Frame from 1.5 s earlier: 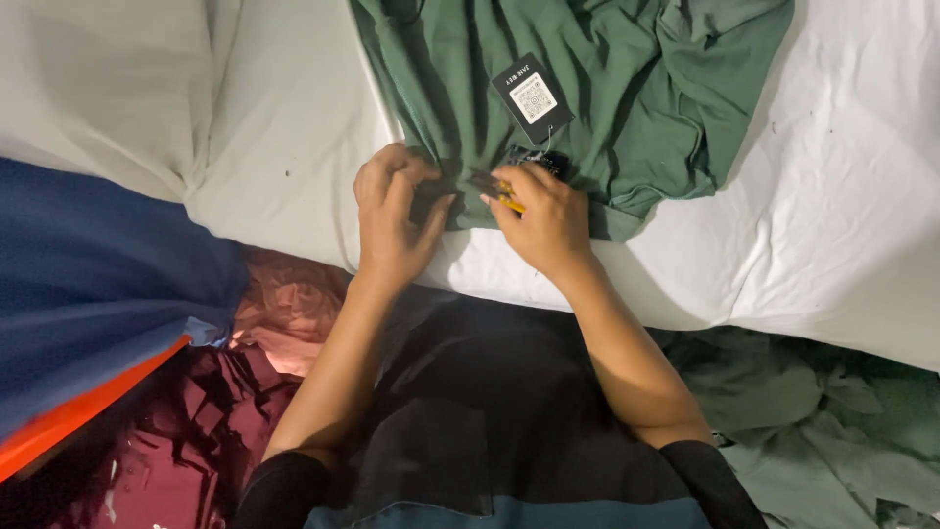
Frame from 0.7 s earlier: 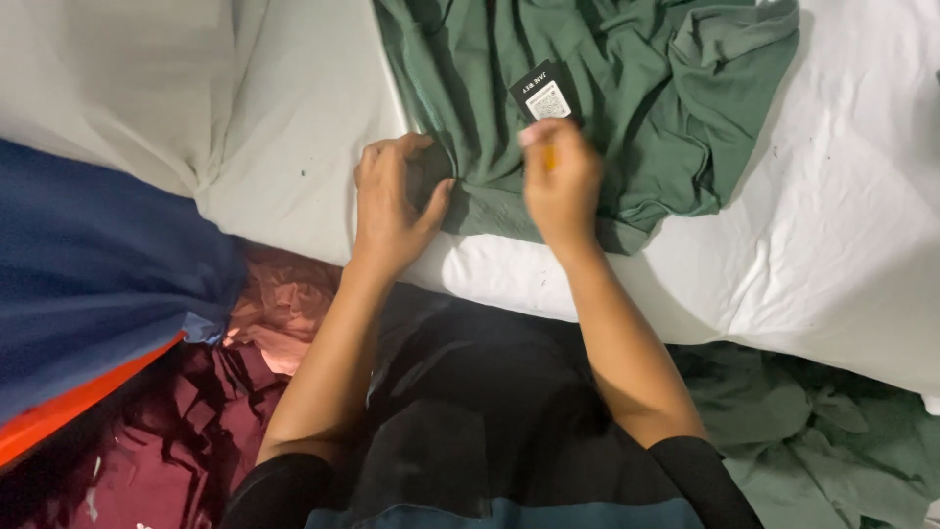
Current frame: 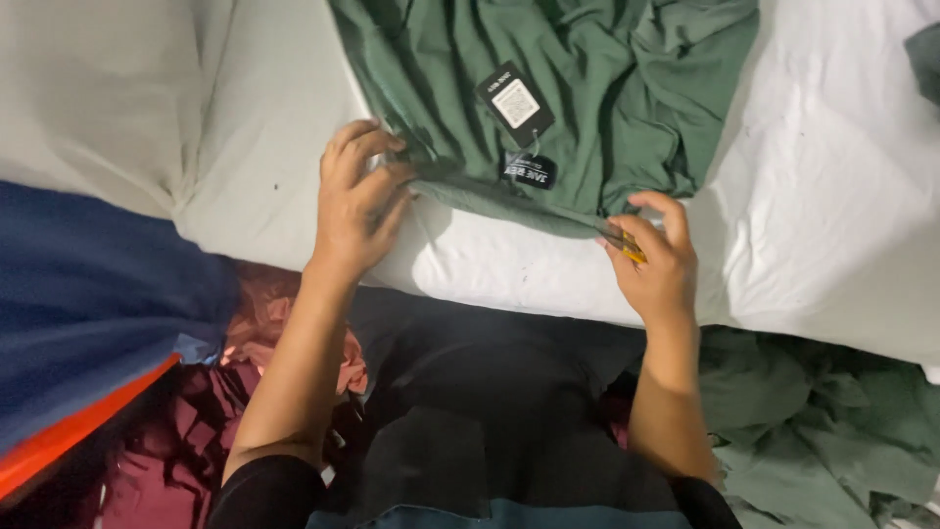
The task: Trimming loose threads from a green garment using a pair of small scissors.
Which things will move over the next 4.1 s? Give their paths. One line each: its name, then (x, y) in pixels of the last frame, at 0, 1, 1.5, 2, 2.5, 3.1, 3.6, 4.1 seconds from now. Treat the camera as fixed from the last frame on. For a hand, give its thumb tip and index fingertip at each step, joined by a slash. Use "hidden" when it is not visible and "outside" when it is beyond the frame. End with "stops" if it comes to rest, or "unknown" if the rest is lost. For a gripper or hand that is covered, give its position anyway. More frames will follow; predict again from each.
green garment: (551, 103) (522, 94) (528, 95) (525, 100) (526, 99) (520, 105) stops
small yellow-handled thread scissors: (623, 242) (647, 217) (622, 195) (637, 180) (648, 179) (633, 178) (512, 172) (576, 154)
left hand: (420, 184)/(416, 174) (420, 184)/(402, 163) (461, 182)/(435, 131) (427, 157)/(417, 146) (414, 150)/(418, 138) (449, 142)/(445, 152) (455, 163)/(399, 108) (452, 134)/(464, 121)
right hand: (606, 230)/(615, 222) (608, 226)/(632, 199) (570, 196)/(618, 176) (627, 185)/(624, 186) (630, 173)/(628, 169) (604, 170)/(613, 170) (493, 173)/(498, 146) (535, 152)/(533, 142)

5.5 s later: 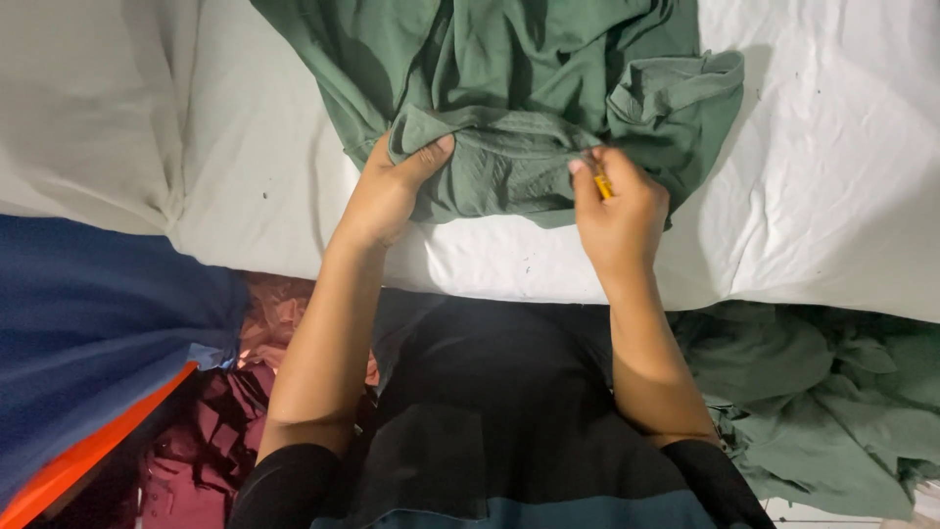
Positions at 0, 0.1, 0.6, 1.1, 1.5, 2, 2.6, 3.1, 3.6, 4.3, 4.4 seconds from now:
small yellow-handled thread scissors: (599, 178) (618, 177) (626, 181) (617, 210) (587, 217) (580, 215) (559, 208) stops
left hand: (462, 139)/(456, 112) (464, 136)/(453, 109) (461, 133)/(439, 100) (577, 208)/(555, 171) (551, 200)/(543, 161) (545, 192)/(539, 168) (545, 197)/(539, 175) stops
right hand: (577, 161)/(590, 155) (594, 162)/(593, 162) (597, 167)/(592, 164) (585, 189)/(582, 177) (559, 199)/(557, 187) (571, 227)/(584, 196) (561, 222)/(568, 196) (568, 223)/(573, 199) (560, 229)/(570, 206) stops

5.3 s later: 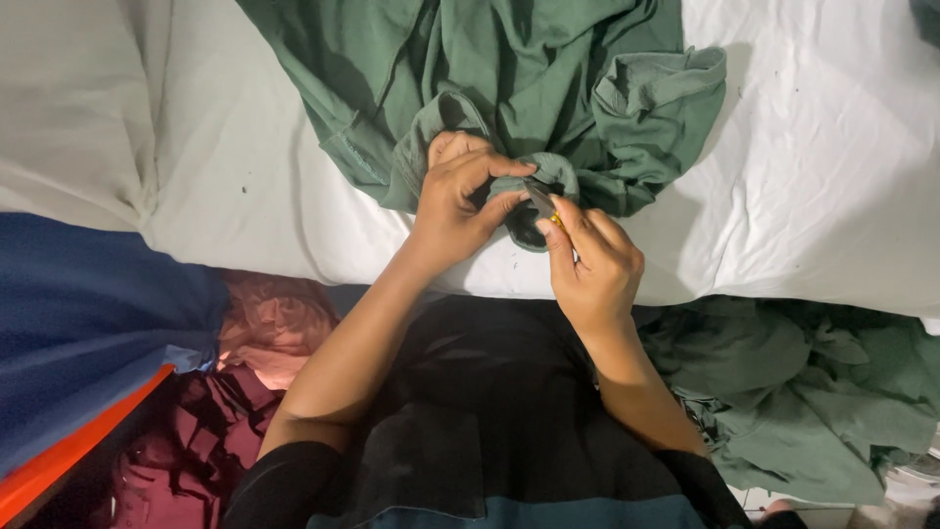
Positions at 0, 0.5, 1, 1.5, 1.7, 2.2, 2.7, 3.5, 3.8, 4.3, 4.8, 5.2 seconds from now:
green garment: (488, 88) (486, 81) (486, 68) (490, 57) (486, 56) (484, 55) (481, 57) (488, 59) (497, 66) (491, 57) (499, 39) (504, 23)
small yellow-handled thread scissors: (546, 207) (613, 175) (680, 124) (655, 128) (626, 134) (651, 163) (554, 122) (582, 180) (610, 156) (615, 84) (695, 29) outside
left hand: (534, 193)/(530, 169) (545, 190)/(545, 165) (465, 142)/(444, 90) (398, 70)/(379, 69) (422, 133)/(419, 133) (461, 178)/(472, 159) (446, 156)/(435, 157) (437, 179)/(410, 147) (431, 160)/(409, 120) (396, 32)/(345, 1) outside (540, 94)/(521, 16)
right hand: (545, 223)/(555, 200) (568, 183)/(598, 161) (653, 126)/(644, 130) (605, 131)/(634, 129) (583, 144)/(604, 146) (622, 147)/(640, 158) (532, 124)/(542, 118) (546, 174)/(560, 148) (580, 145)/(592, 146) (578, 91)/(614, 85) (649, 15)/(679, 34) outside/(686, 26)

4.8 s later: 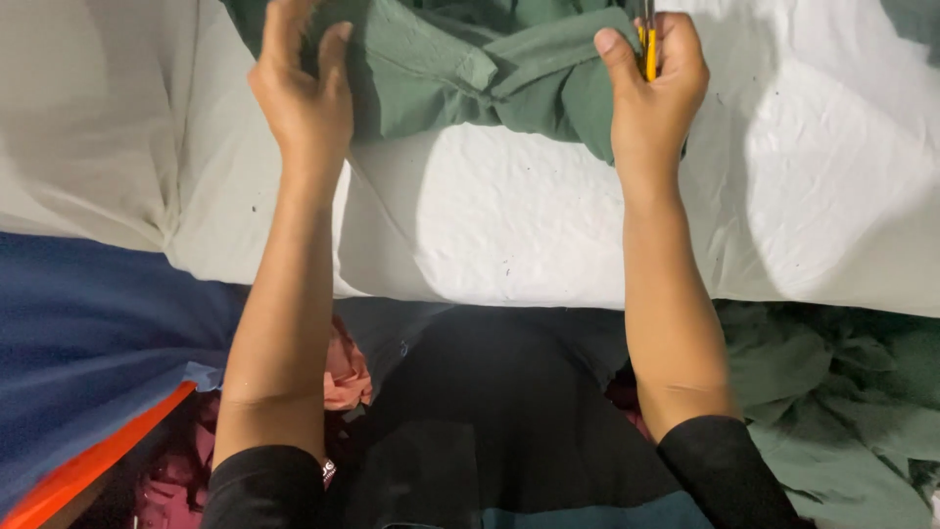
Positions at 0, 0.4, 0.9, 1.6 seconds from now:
small yellow-handled thread scissors: (649, 41) (625, 7) (586, 44) (613, 68)
left hand: (338, 32)/outside (501, 104)/(482, 39) (510, 95)/(493, 67) (475, 94)/(481, 95)
right hand: (606, 32)/(636, 46) outside/(642, 39) (561, 40)/(610, 82) (584, 49)/(590, 66)

